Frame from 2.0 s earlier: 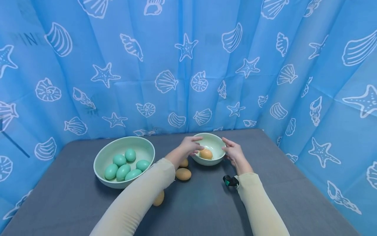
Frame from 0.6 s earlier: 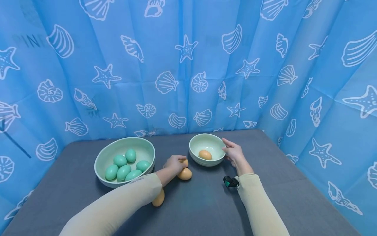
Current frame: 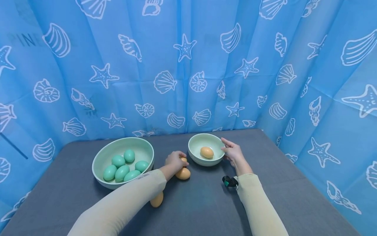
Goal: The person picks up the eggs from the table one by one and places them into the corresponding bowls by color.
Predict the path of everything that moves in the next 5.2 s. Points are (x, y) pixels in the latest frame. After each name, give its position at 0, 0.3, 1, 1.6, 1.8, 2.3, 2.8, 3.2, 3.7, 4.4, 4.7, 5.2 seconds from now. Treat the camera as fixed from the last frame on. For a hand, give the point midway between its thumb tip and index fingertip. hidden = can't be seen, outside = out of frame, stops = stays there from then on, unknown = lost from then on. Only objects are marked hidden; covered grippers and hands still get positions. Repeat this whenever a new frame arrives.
brown egg: (183, 161) (183, 160) (182, 152) (187, 144) (192, 146) (200, 145) (210, 151) (215, 153) (210, 150) stops
left hand: (191, 160) (190, 159) (188, 151) (195, 143) (199, 144) (208, 145) (218, 151) (223, 153) (218, 150) (218, 151) (217, 151) (213, 145)

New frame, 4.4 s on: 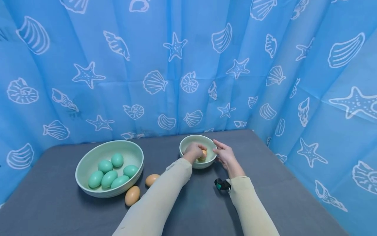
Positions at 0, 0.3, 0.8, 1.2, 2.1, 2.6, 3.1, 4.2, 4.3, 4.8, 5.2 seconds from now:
brown egg: (174, 177) (174, 177) (174, 177) (174, 177) (174, 177) (175, 176) (175, 176) (179, 165) (180, 163) (186, 158) (192, 154)
left hand: (210, 153) (209, 153) (205, 146) (201, 144) (184, 160) (182, 172) (182, 176) (185, 162) (186, 161) (193, 155) (199, 151)

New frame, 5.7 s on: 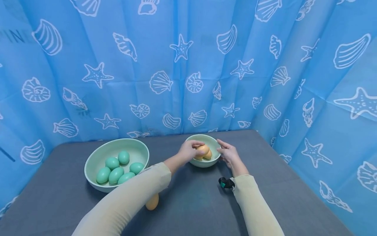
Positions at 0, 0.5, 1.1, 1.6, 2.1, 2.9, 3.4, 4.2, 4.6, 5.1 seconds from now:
brown egg: (202, 150) (207, 156) (208, 157) (208, 158) (207, 158) stops
left hand: (209, 149) (215, 154) (215, 156) (212, 157) (211, 155) (192, 154) (178, 161) (165, 170) (161, 180) (160, 190)

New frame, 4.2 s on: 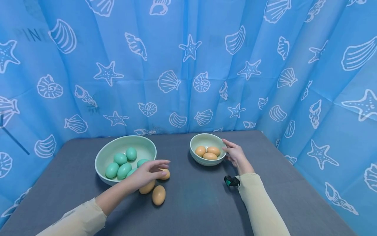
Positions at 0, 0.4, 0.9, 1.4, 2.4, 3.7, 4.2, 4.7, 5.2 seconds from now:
brown egg: (158, 195) (158, 195) (158, 195) (160, 196) (163, 194) (171, 180) (182, 167) (190, 159) (196, 156)
left hand: (173, 167) (169, 176) (168, 186) (170, 195) (173, 198) (180, 180) (191, 167) (198, 159) (204, 155)

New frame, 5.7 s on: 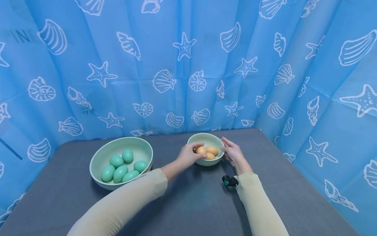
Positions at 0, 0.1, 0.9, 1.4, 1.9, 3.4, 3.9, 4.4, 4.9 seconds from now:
brown egg: (201, 151) (202, 150) (217, 153) (215, 153) stops
left hand: (209, 149) (211, 149) (224, 152) (222, 152) (212, 149) (170, 173) (170, 172) (170, 174) (174, 173)

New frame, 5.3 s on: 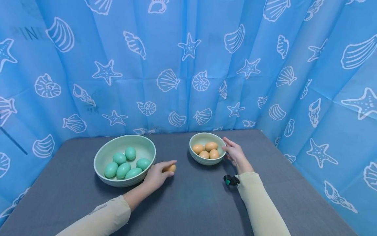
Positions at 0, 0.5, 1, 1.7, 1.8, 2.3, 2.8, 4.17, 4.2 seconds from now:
brown egg: (171, 168) (176, 164) (184, 160) (198, 150) (200, 149) (209, 148) (211, 153) (210, 156) (210, 156)
left hand: (179, 167) (183, 162) (191, 158) (205, 148) (207, 147) (217, 147) (219, 152) (185, 169) (183, 170)

